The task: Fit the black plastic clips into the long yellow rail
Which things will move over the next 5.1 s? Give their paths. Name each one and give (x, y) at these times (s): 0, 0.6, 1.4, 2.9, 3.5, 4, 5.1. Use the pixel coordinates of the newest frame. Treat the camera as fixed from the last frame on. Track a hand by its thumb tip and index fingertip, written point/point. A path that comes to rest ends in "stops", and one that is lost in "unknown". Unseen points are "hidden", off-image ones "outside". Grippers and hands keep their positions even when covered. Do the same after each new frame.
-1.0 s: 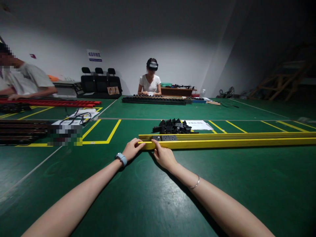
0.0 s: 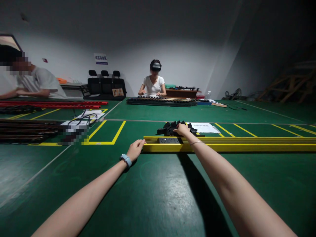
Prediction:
black plastic clip: (176, 130) (154, 143) (140, 141) (140, 141) (141, 141) (141, 141) (155, 141)
left hand: (144, 141)/(146, 145) (148, 148)/(148, 143) (138, 137)/(138, 137) (137, 135)/(140, 137) (138, 136)/(139, 141) (139, 136)/(142, 142) (147, 142)/(151, 143)
right hand: (174, 130)/(177, 128) (156, 150)/(154, 147) (150, 158)/(149, 154) (149, 159)/(148, 155) stops

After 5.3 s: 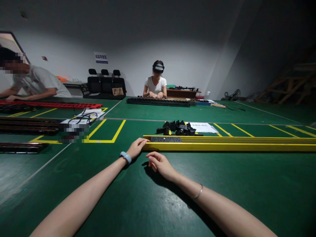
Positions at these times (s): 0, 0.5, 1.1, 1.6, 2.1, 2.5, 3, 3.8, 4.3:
black plastic clip: hidden hidden hidden hidden hidden (183, 125) (184, 125) (141, 139) (140, 139)
left hand: (146, 140)/(150, 142) (146, 140)/(149, 142) (146, 140)/(150, 142) (146, 141)/(150, 142) (146, 140)/(149, 142) (145, 139)/(149, 142) (144, 139)/(148, 142) (139, 137)/(140, 137) (137, 137)/(138, 139)
right hand: (148, 157)/(146, 158) (147, 160)/(146, 164) (147, 161)/(146, 164) (147, 161)/(147, 165) (179, 120)/(179, 120) (181, 126)/(183, 124) (183, 125)/(185, 124) (142, 151)/(145, 146) (137, 168)/(134, 163)

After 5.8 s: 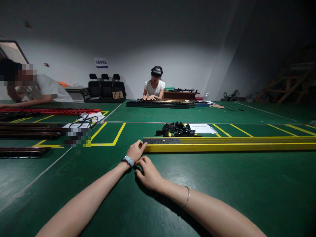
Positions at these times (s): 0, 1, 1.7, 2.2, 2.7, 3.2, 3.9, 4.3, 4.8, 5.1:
long yellow rail: (230, 145) (237, 145) (223, 147) (212, 141) stops
black plastic clip: (146, 141) (129, 141) stops
black plastic clip: (176, 141) (176, 141) (176, 141) (176, 141) (159, 141) (159, 140) (160, 141) (162, 140) (164, 140) (165, 140)
left hand: (146, 143)/(143, 148) (148, 146)/(142, 149) (128, 145)/(123, 149) stops
right hand: (138, 170)/(135, 166) (202, 147)/(207, 148) (181, 149)/(182, 145) (159, 152)/(155, 141) (161, 150)/(157, 142) (159, 150)/(157, 142) (160, 149)/(159, 142) (161, 149)/(160, 142) (161, 147)/(161, 143) (163, 146)/(161, 143)

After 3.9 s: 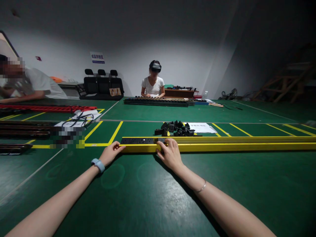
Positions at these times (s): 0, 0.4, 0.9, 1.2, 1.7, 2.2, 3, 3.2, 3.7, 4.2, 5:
black plastic clip: (158, 141) (160, 140) (163, 141) (163, 140) (163, 141) (164, 141) (166, 140) (165, 140) (168, 140) stops
right hand: (159, 150)/(158, 143) (160, 150)/(159, 142) (159, 148)/(160, 144) (162, 147)/(159, 143) (162, 147)/(160, 143) (162, 147)/(160, 144) (162, 147)/(163, 146) (161, 147)/(163, 146) (161, 147)/(165, 147) (164, 148)/(163, 143) (153, 156)/(148, 144)

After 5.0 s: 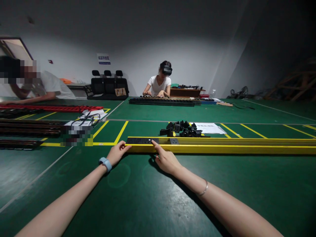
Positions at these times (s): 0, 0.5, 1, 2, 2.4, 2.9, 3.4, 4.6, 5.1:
long yellow rail: (222, 147) (222, 147) (222, 147) (222, 147) (222, 147) (222, 147) (222, 147) (222, 147) (229, 147)
black plastic clip: (140, 141) (140, 141) (140, 141) (140, 141) (140, 141) (140, 141) (140, 141) (140, 141) (148, 141)
black plastic clip with white dot: (148, 141) (148, 141) (148, 141) (148, 141) (147, 141) (149, 141) (153, 142) (166, 141) (166, 141)
black plastic clip: (156, 141) (160, 141) (162, 141) (167, 142) (174, 141) stops
left hand: (130, 146)/(126, 149) (130, 146)/(126, 149) (130, 146)/(126, 149) (130, 146)/(126, 147) (130, 146)/(127, 147) (130, 146)/(126, 148) (130, 146)/(126, 148) (131, 150)/(128, 147) (135, 151)/(134, 148)
right hand: (158, 157)/(153, 144) (160, 154)/(157, 146) (159, 154)/(156, 144) (161, 152)/(160, 147) (152, 156)/(149, 147) (149, 155)/(146, 145) stops

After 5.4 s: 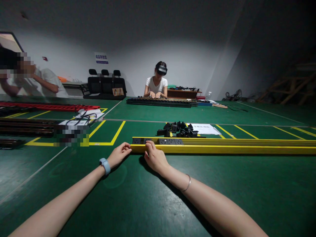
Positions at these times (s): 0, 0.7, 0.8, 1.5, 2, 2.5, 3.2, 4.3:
black plastic clip: (149, 141) (152, 141) (153, 141) stops
black plastic clip: (136, 141) (136, 141) (136, 141) (136, 141) (139, 141) (145, 141) stops
right hand: (146, 152)/(145, 146) (146, 153)/(144, 146) (146, 153)/(145, 146) (145, 154)/(144, 145) (144, 158)/(140, 146) (145, 155)/(143, 145) (144, 156)/(140, 145) (178, 128)/(174, 123)

